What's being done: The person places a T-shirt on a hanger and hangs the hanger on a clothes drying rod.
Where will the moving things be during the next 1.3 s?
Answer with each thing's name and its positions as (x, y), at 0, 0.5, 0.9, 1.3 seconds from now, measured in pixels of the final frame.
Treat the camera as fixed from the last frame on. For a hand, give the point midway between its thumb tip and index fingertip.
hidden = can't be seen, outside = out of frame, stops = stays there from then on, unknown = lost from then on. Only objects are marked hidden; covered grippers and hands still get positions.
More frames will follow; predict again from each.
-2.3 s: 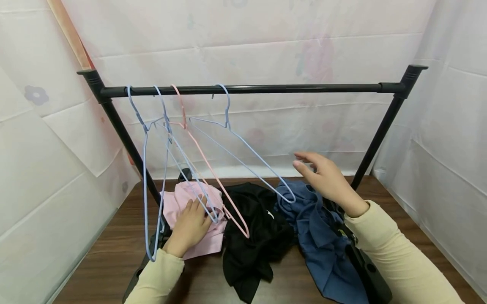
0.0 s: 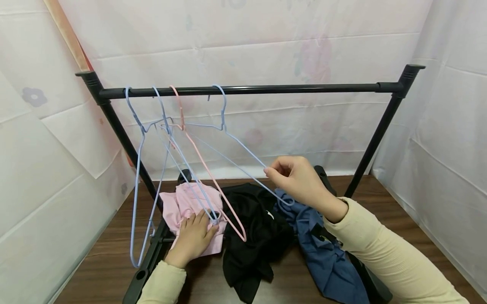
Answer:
light blue hanger: (234, 148) (237, 146) (240, 143) (248, 138)
right hand: (262, 176) (267, 172) (270, 168) (280, 164)

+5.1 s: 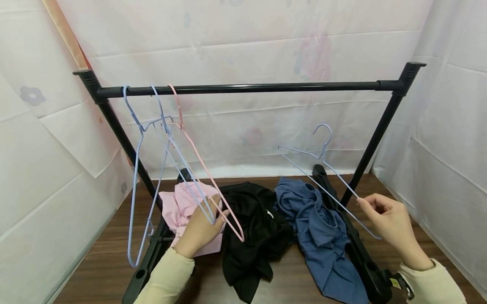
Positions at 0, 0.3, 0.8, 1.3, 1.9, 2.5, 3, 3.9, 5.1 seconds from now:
left hand: (220, 204) (231, 200) (255, 192) (271, 187) (287, 184) (290, 194) (288, 196) (283, 201) (271, 222)

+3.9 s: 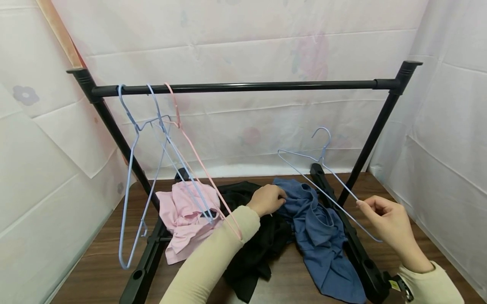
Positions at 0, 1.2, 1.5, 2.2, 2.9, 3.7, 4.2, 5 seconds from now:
left hand: (281, 200) (269, 221) (274, 215) (287, 184) (298, 193) (287, 201) (272, 209) (276, 192)

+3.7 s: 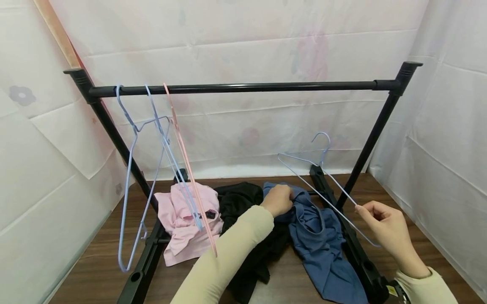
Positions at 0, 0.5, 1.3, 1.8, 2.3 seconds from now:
left hand: (286, 202) (271, 211) (276, 193) (270, 181) (264, 170)
right hand: (354, 213) (353, 214) (355, 217) (361, 218) (368, 221)

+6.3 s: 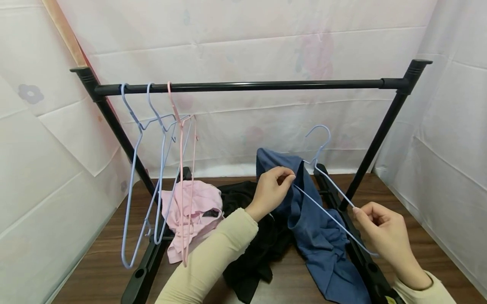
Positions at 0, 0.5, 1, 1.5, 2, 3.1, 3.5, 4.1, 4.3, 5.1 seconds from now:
light blue hanger: (317, 180) (311, 178) (308, 177) (307, 177) (308, 178) (304, 181) (301, 180) (301, 180) (300, 180) (298, 177)
left hand: (290, 177) (294, 180) (291, 180) (284, 173) (278, 154) (282, 159) (282, 160) (280, 164) stops
right hand: (352, 217) (346, 215) (342, 214) (341, 214) (342, 215) (342, 215) (341, 212) (346, 204) (350, 201) (339, 196)

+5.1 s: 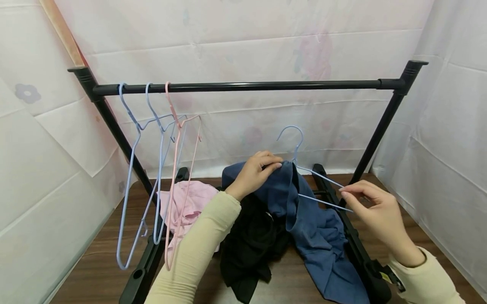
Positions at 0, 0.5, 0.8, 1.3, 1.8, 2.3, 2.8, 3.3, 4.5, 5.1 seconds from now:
light blue hanger: (297, 177) (295, 177) (295, 178) (294, 178) (294, 179) (293, 180) (292, 179) (292, 179) (289, 178) (285, 177)
left hand: (277, 164) (276, 164) (275, 164) (275, 165) (275, 166) (274, 167) (273, 166) (273, 166) (270, 166) (266, 166)
right hand: (337, 196) (301, 212) (290, 220) (286, 227) (289, 233) (295, 232) (308, 229) (306, 234) (329, 225) (342, 223)

